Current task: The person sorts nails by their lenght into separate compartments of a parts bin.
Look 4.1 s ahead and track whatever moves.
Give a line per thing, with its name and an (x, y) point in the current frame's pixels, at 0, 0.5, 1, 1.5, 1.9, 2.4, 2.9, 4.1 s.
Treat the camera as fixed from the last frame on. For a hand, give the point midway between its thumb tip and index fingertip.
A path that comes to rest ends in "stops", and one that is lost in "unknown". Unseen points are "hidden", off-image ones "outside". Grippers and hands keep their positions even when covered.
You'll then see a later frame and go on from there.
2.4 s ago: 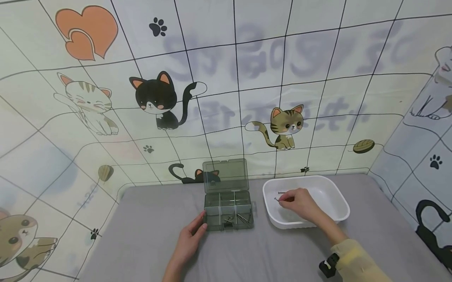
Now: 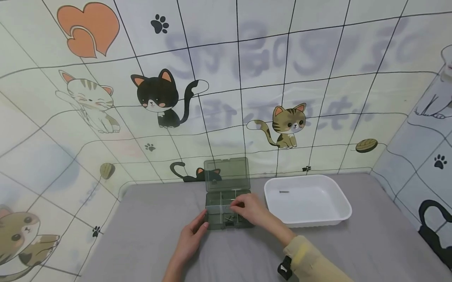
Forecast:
right hand: (234, 208) (241, 201) (257, 195) (268, 189) (280, 188) (285, 191) (288, 193) (288, 196)

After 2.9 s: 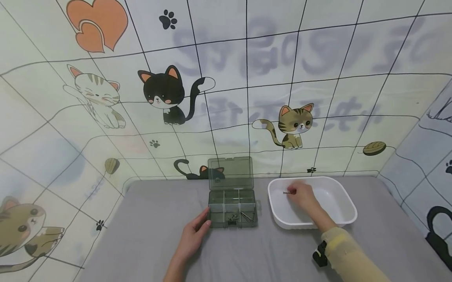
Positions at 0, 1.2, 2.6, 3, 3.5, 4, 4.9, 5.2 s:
small dark metal nail: (287, 193) (286, 195) (263, 192) (249, 198) (240, 204) (232, 207) stops
right hand: (292, 194) (292, 197) (267, 194) (254, 199) (245, 204) (238, 208) stops

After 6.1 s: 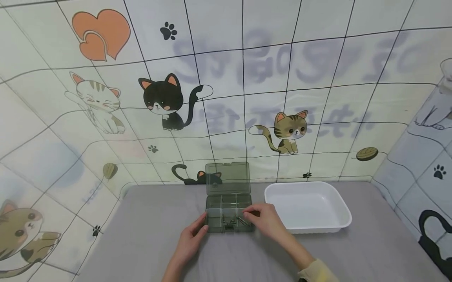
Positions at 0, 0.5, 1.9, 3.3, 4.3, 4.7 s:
translucent green parts bin with hinged lid: (229, 198) (229, 198) (229, 199) (229, 211) stops
left hand: (210, 219) (208, 198) (208, 176) (214, 196) (217, 219) (217, 219)
right hand: (246, 213) (253, 187) (249, 175) (246, 197) (242, 221) (242, 222)

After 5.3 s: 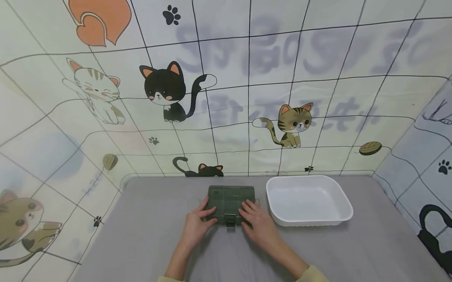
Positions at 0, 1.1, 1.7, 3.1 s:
right hand: (243, 217) (235, 218) stops

